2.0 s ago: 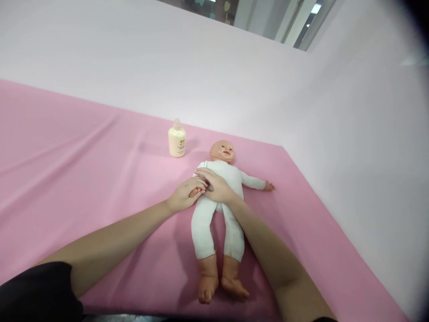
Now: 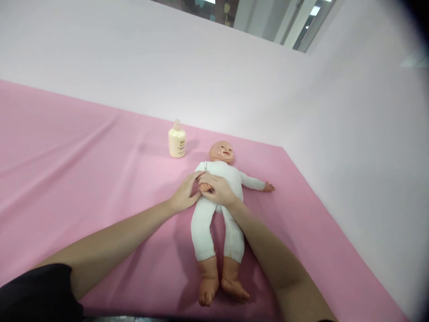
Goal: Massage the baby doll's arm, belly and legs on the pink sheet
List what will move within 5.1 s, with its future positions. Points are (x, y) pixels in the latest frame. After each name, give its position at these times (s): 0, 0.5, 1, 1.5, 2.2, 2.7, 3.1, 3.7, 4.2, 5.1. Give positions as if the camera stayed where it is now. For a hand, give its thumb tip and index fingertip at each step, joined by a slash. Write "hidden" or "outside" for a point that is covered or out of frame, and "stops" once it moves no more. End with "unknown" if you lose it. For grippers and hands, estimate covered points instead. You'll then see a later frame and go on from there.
left hand: (203, 191)/(205, 172) (205, 194)/(206, 176) (204, 190)/(205, 174) (205, 189)/(204, 182) (204, 193)/(205, 192) (206, 196)/(209, 192) (207, 199)/(209, 179) (208, 199)/(205, 173) (205, 191)/(204, 174) (205, 188)/(205, 178)
right hand: (203, 189)/(197, 187) (196, 196)/(199, 190) (201, 190)/(196, 186) (206, 182)/(200, 179) (201, 193)/(194, 184) (197, 195)/(195, 190) (198, 193)/(197, 186) (196, 195)/(195, 184) (198, 191)/(189, 181) (200, 186)/(193, 182)

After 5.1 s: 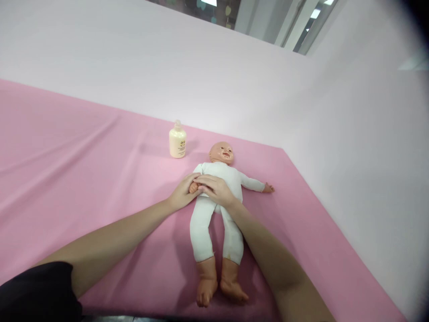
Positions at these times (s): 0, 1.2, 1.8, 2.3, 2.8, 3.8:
left hand: (205, 188)/(205, 179) (205, 190)/(204, 180) (202, 188)/(204, 178) (193, 175)/(188, 166) (176, 166)/(171, 158) unknown
right hand: (200, 186)/(192, 183) (202, 186)/(198, 186) (199, 188)/(195, 186) (201, 184)/(197, 186) (202, 184)/(199, 186) (223, 209)/(214, 196)

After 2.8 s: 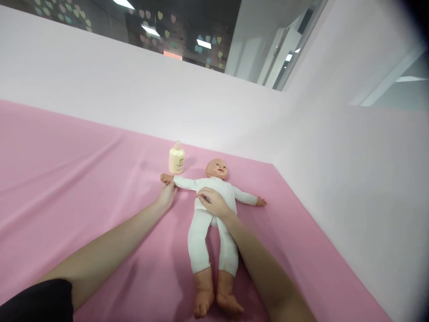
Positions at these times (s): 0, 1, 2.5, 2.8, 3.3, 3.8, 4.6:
right hand: (199, 197)/(196, 200) (218, 221)/(210, 208) (206, 321)/(206, 295) (210, 320)/(206, 289) (206, 306)/(206, 283) (209, 285)/(207, 277) (205, 305)/(208, 289)

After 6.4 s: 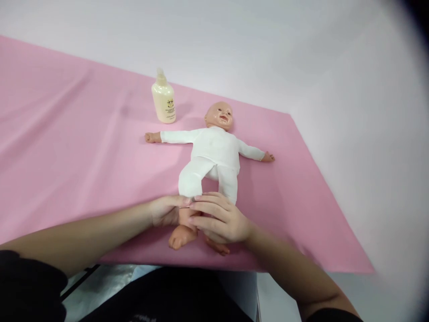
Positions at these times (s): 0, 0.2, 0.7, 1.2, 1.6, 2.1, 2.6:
left hand: (191, 201)/(200, 210) (192, 199)/(196, 205) (188, 183)/(196, 198) (189, 189)/(197, 195) (189, 189)/(198, 194) (189, 189)/(199, 193) (190, 187)/(201, 192)
right hand: (201, 227)/(189, 224) (201, 224)/(189, 223) (201, 225)/(189, 223) (202, 225)/(190, 222) (202, 225)/(190, 222) (202, 226)/(189, 222) (206, 219)/(200, 217)

